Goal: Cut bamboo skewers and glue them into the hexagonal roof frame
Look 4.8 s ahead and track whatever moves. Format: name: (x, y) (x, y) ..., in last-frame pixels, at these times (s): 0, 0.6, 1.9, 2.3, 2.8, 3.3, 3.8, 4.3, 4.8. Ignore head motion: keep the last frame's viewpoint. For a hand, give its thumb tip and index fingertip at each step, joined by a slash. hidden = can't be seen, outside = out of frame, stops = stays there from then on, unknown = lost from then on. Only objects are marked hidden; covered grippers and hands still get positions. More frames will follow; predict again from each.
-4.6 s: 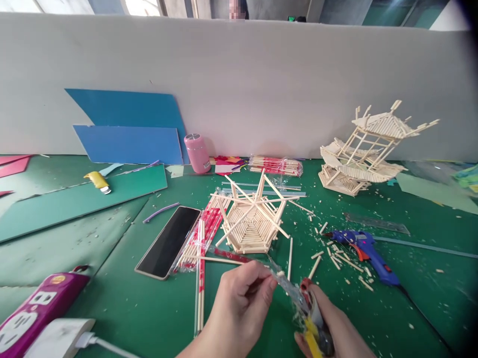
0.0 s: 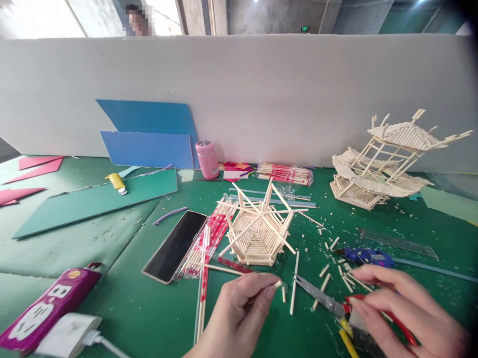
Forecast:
scissors with red and yellow handles: (342, 313) (358, 316) stops
short bamboo skewer piece: (275, 286) (271, 287) (251, 248) (250, 246) (251, 245) (257, 246) (252, 247) (253, 247) (265, 245)
left hand: (276, 289)/(286, 291) (262, 290)/(270, 297) (239, 247)/(243, 244) (242, 246)/(245, 251) (244, 244)/(244, 249) (243, 245)/(242, 250) (244, 250)/(242, 251) (243, 249)/(244, 250) (254, 253)/(263, 245)
right hand: (348, 302)/(352, 302) (290, 288)/(285, 284) (272, 247)/(261, 243) (271, 245)/(259, 243) (270, 246)/(261, 242) (280, 248)/(272, 240) (279, 246)/(271, 246) (279, 247)/(270, 246) (275, 245)/(269, 244)

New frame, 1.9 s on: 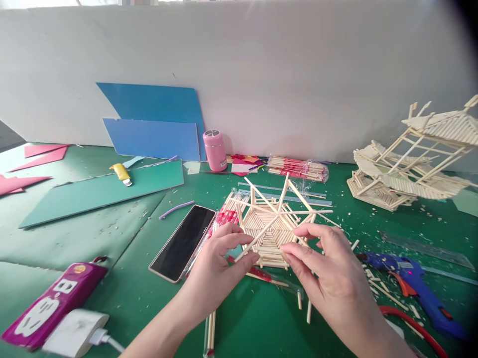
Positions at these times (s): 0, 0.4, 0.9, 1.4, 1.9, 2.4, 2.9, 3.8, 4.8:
scissors with red and yellow handles: (388, 333) (388, 333) (388, 333) (388, 333) (388, 333) (388, 333) (388, 333) (388, 333) (374, 326)
short bamboo skewer piece: (269, 253) (268, 250) (269, 250) (276, 251) (271, 251) (271, 251) (286, 250) (288, 250) (308, 319)
left hand: (256, 251)/(260, 247) (259, 250)/(262, 255) (262, 248)/(261, 253) (260, 249)/(258, 254) (261, 254)/(260, 255) (261, 253)/(261, 254) (274, 260)/(284, 250) (275, 256)/(283, 251) (319, 324)/(319, 337)
right hand: (294, 253)/(281, 248) (293, 250)/(279, 247) (291, 251)/(281, 247) (303, 253)/(294, 245) (301, 252)/(293, 251) (301, 252)/(291, 251) (297, 251)/(289, 249) (303, 257)/(293, 243) (397, 339)/(387, 321)

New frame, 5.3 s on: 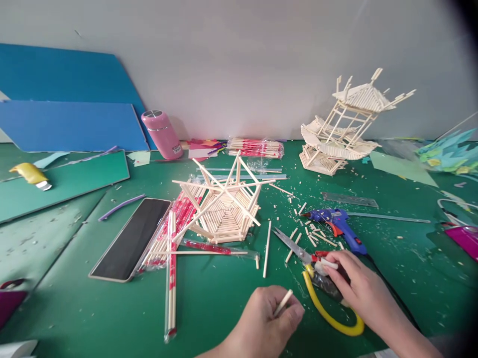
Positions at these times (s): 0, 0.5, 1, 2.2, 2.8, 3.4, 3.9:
scissors with red and yellow handles: (314, 266) (300, 244) (295, 243) (305, 244) (325, 246) (303, 285) (298, 287)
short bamboo skewer piece: (282, 304) (292, 272) (284, 266) (296, 270) (291, 247) (252, 259) (247, 263)
small whitish handle padding: (327, 266) (329, 240) (339, 224) (313, 247) hidden hidden hidden
left hand: (304, 306)/(295, 321) (311, 268)/(303, 289) (305, 268)/(295, 288) (322, 275)/(307, 294) (289, 265)/(292, 274) (257, 261)/(265, 280) (250, 269)/(259, 280)
right hand: (327, 267)/(326, 264) (332, 242)/(331, 237) (342, 223)/(334, 213) (322, 256)/(316, 241) (316, 265)/(324, 240) (313, 312)/(311, 262) (305, 314)/(304, 264)

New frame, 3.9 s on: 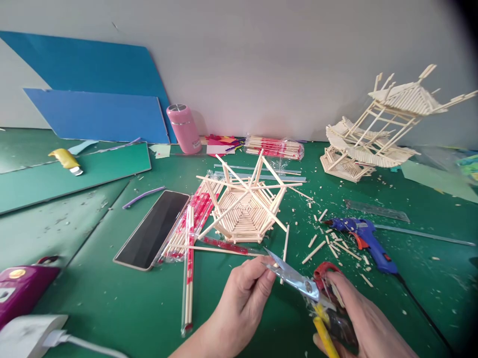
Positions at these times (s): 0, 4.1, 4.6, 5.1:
short bamboo skewer piece: (270, 267) (264, 276) stops
left hand: (274, 274)/(283, 287) (266, 278)/(267, 300) (267, 276)/(272, 297) (271, 283)/(282, 304)

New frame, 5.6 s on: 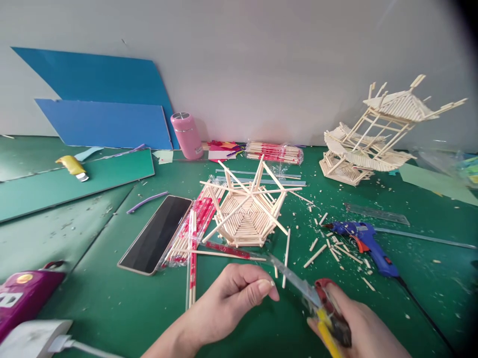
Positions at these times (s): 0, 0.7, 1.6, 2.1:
short bamboo skewer piece: (270, 284) (266, 264) (248, 261) (245, 240)
left hand: (272, 283)/(281, 306) (273, 262)/(277, 280) (251, 257)/(247, 268) (227, 247)/(213, 241)

